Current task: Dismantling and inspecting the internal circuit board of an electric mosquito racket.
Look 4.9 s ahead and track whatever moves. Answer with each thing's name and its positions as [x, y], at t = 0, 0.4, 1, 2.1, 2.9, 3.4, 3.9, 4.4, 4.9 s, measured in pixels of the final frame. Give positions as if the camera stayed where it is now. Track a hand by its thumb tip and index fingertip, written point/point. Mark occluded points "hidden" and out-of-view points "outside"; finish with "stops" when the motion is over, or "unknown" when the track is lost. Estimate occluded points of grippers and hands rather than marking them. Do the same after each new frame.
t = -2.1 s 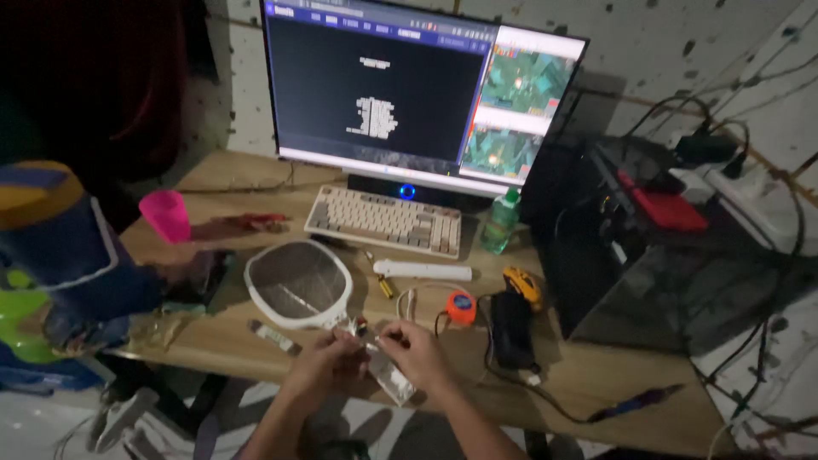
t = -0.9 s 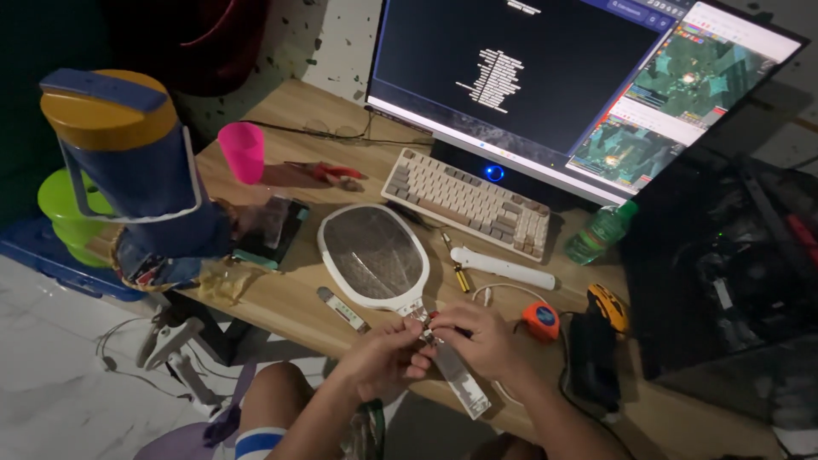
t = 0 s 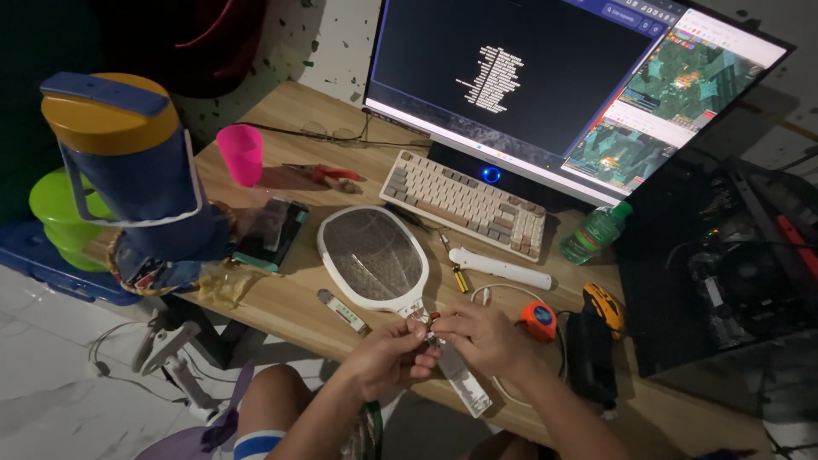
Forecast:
left hand: [420, 328]/[428, 337] [423, 330]/[427, 336] [430, 330]/[433, 341] [429, 331]/[434, 342] [437, 335]/[441, 346] [434, 336]/[439, 344] [437, 339]/[439, 343] [443, 346]/[434, 348] [447, 348]/[434, 345]
right hand: [444, 335]/[436, 327] [449, 326]/[448, 322] [449, 337]/[451, 344] [445, 343]/[447, 340] [449, 345]/[449, 341] [453, 346]/[452, 342] [451, 346]/[452, 342] [456, 355]/[454, 351] [493, 351]/[486, 342]

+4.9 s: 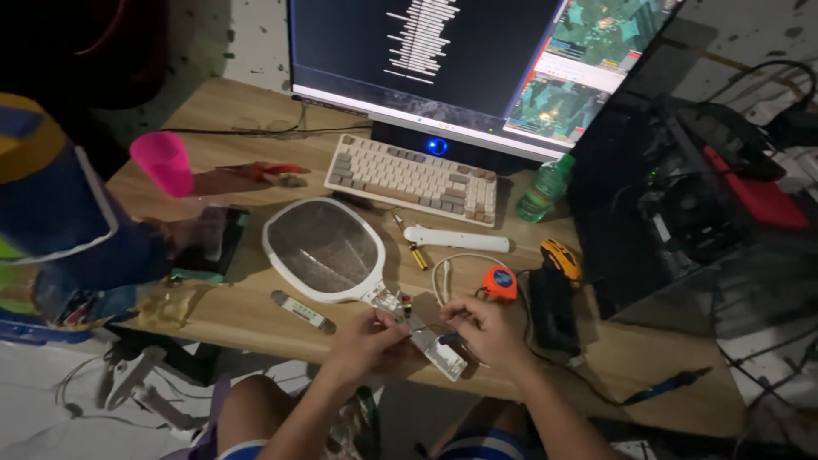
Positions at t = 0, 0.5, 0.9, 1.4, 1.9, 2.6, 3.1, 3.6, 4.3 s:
right hand: [451, 321]/[444, 314] [452, 343]/[442, 317] [452, 339]/[444, 321] [452, 346]/[454, 323] [454, 343]/[459, 315] [474, 287]/[474, 281] [459, 278]/[460, 267] [449, 282]/[436, 267] [420, 321]/[417, 308]

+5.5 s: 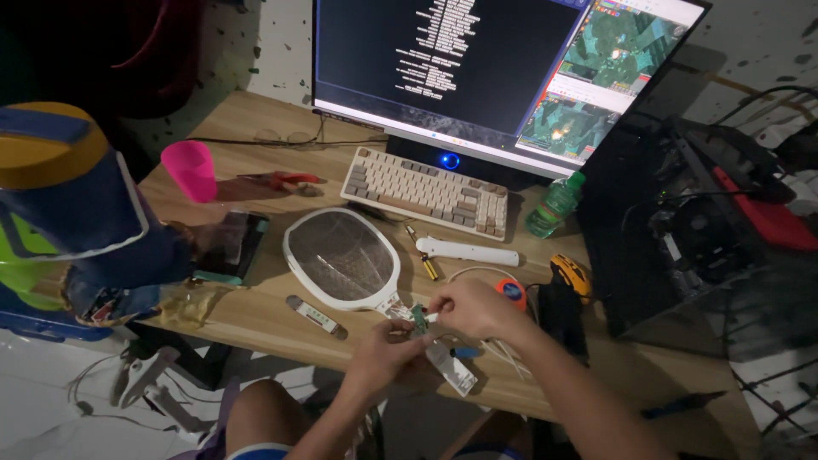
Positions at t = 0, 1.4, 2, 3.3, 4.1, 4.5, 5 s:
green circuit board: [419, 319] [409, 323] [410, 325] [410, 324] [430, 328] [438, 336] [429, 336]
left hand: [427, 338]/[414, 331] [417, 348]/[403, 332] [417, 350]/[403, 333] [420, 347]/[400, 332] [433, 345]/[431, 322] [586, 346]/[597, 321] [468, 299]/[471, 280]
right hand: [441, 317]/[434, 311] [429, 331]/[423, 326] [428, 327]/[424, 324] [451, 304]/[449, 294] [607, 344]/[603, 335] [591, 380]/[606, 376] [518, 385]/[526, 384]

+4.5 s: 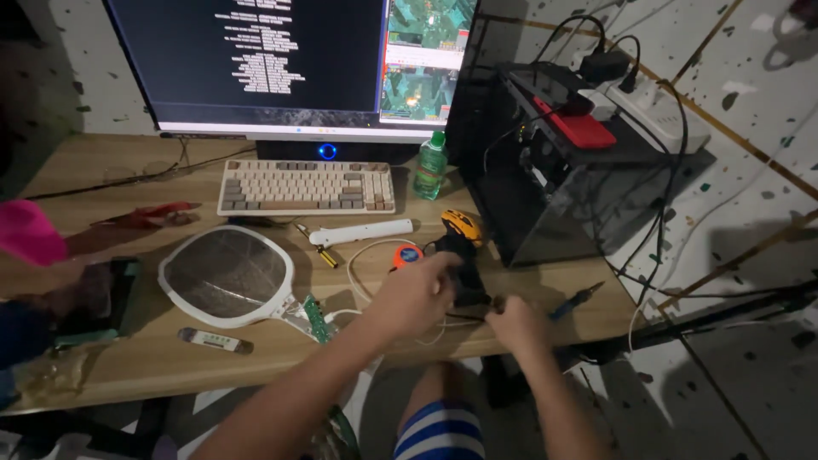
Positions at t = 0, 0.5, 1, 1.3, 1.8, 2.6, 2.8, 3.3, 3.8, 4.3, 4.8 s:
left hand: [449, 285]/[455, 260] [335, 276]/[335, 257] [297, 359]/[292, 343] [304, 354]/[290, 336] [310, 345]/[299, 340] [301, 346]/[299, 340] stops
right hand: [489, 313]/[502, 306] [404, 338]/[411, 335] [320, 345]/[330, 333] [332, 324]/[337, 324] [329, 324]/[332, 331] [316, 329]/[328, 313] [313, 330]/[285, 285] [321, 340]/[276, 291] [320, 345]/[277, 292] [312, 352]/[276, 292] [320, 342]/[276, 292]

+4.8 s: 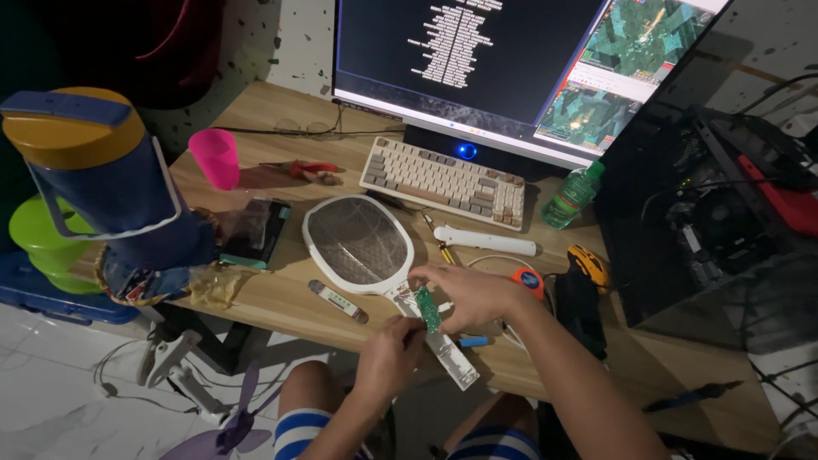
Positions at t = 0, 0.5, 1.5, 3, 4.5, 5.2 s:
green circuit board: [428, 309] [427, 307] [463, 313] stops
white USB cable: [478, 259] [478, 259] [494, 256] [493, 271] [481, 273] [486, 269]
left hand: [422, 334]/[422, 326] [420, 331]/[420, 324] [541, 305]/[539, 272] [620, 298]/[624, 288] [620, 296]/[617, 287] [620, 292]/[623, 285]
right hand: [445, 337]/[411, 274] [446, 337]/[410, 274] [630, 360]/[633, 357] [614, 382]/[632, 368] [611, 354]/[636, 334] [607, 347]/[633, 332]

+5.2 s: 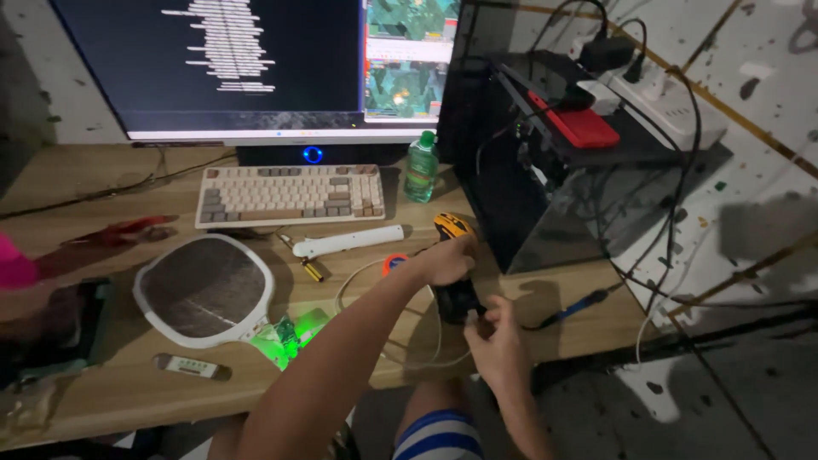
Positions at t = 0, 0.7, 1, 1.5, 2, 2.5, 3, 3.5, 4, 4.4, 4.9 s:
white electric mosquito racket: [220, 299] [220, 299] [220, 299] [220, 299] [216, 314] [211, 315] [207, 316] [207, 316] [207, 316] [206, 317] [195, 318]
green circuit board: [286, 339] [286, 339] [286, 339] [286, 339] [277, 360] [272, 361] [277, 360] [278, 361] [283, 359] [283, 359] [288, 344]
blue cylindrical battery: hidden [344, 369] [344, 369] [344, 369] [334, 372] [325, 375] [326, 381] [318, 375] [325, 380] [328, 381] [327, 372]
white USB cable: [348, 281] [401, 360] [357, 324] [345, 316] stops
left hand: [470, 263]/[475, 254] [376, 275]/[390, 253] [296, 321]/[305, 305] [257, 358]/[256, 349] [255, 361]/[255, 352] [261, 368]/[258, 360] [277, 410]/[265, 391] [281, 407]/[261, 389] [280, 406]/[263, 392] [285, 405]/[272, 392] [283, 420]/[279, 399]
right hand: [469, 321]/[491, 298] [471, 321]/[484, 302] [470, 323]/[484, 304] [466, 322]/[489, 301] [353, 378]/[341, 353] [333, 385]/[327, 369] [336, 374]/[329, 359] [334, 363]/[321, 351] [337, 384]/[338, 365] [332, 391]/[338, 362] [323, 386]/[329, 352]

